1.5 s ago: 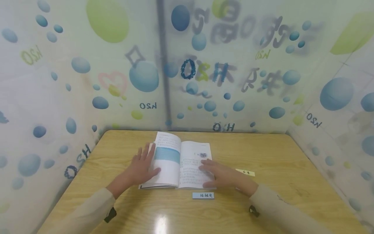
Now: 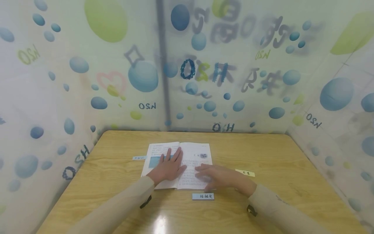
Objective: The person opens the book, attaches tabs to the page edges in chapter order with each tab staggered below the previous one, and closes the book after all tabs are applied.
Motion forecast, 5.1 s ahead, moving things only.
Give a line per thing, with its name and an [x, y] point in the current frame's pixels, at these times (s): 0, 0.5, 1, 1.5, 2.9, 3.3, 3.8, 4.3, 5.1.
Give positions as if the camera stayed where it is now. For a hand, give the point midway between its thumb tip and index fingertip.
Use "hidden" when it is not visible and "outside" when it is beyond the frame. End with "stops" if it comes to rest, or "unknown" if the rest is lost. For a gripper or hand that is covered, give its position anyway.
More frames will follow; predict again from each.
left hand: [181, 158] [181, 150] [179, 151] [179, 157] [180, 173] [181, 172] [183, 170] [183, 170] unknown
right hand: [197, 183] [197, 183] [197, 183] [197, 183] [197, 183] [197, 183] [212, 173] [238, 168] [243, 174]

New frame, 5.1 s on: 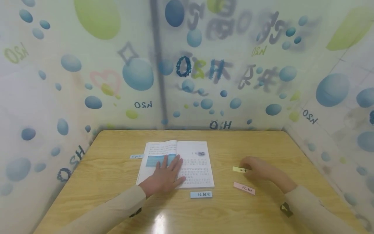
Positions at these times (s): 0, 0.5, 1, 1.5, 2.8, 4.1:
yellow sticky tab pad: [242, 170] [242, 170] [234, 168] [220, 166] [199, 167] [199, 168]
right hand: [240, 172] [241, 173] [233, 171] [218, 168] [202, 170] [201, 169]

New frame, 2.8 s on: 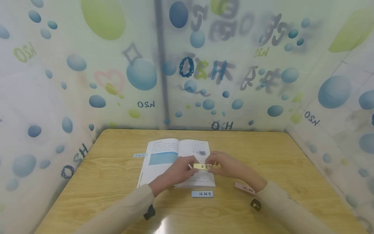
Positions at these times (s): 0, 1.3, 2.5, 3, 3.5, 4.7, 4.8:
yellow sticky tab pad: [201, 166] [201, 167] [199, 168] [198, 167] [202, 169] [225, 197] [226, 198]
single yellow sticky tab: hidden hidden [201, 166] [200, 164] [209, 151] [214, 153] [214, 153]
left hand: [196, 169] [194, 170] [195, 171] [195, 170] [196, 170] [216, 200] [217, 200]
right hand: [203, 169] [203, 169] [200, 168] [197, 165] [212, 154] [216, 156] [215, 156]

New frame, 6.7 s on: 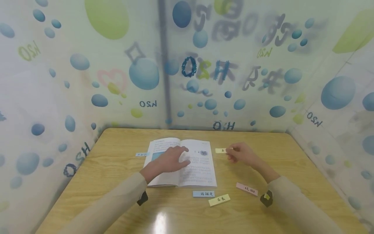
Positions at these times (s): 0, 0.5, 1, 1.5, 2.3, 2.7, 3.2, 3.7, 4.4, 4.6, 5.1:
single yellow sticky tab: [223, 150] [221, 151] [216, 152] [216, 153] [217, 157] stops
left hand: [186, 157] [188, 170] [189, 169] [188, 169] [189, 169] [194, 166] [202, 158] [206, 152] [206, 150] [206, 151] [206, 156]
right hand: [225, 153] [221, 153] [216, 155] [216, 155] [217, 159] stops

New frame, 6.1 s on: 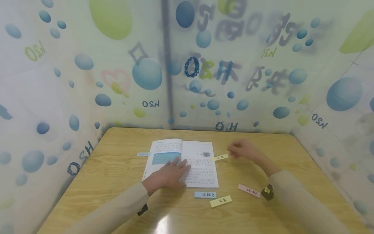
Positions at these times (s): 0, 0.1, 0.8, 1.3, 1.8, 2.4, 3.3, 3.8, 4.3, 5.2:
single yellow sticky tab: [221, 157] [221, 157] [221, 157] [221, 157] [221, 157] [221, 157] [221, 157] [221, 157] [205, 147] [178, 131]
left hand: [185, 176] [185, 176] [185, 177] [185, 178] [193, 177] [193, 177] [194, 177] [195, 176] [197, 172] [173, 152]
right hand: [225, 150] [221, 151] [203, 177] [204, 181] [205, 180] [206, 179] [207, 178] [206, 177] [206, 169] [222, 156]

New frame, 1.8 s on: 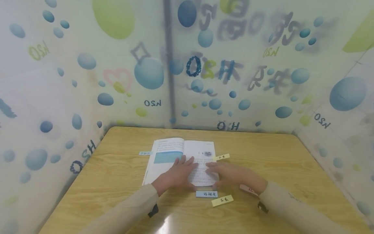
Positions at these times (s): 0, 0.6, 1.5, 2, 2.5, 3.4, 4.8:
single yellow sticky tab: [223, 157] [223, 157] [222, 156] [222, 156] [207, 147] [180, 130] [150, 152]
left hand: [194, 177] [194, 176] [195, 176] [196, 176] [199, 171] [174, 151] [171, 159]
right hand: [207, 180] [207, 178] [208, 177] [207, 176] [207, 169] [223, 155] [204, 179]

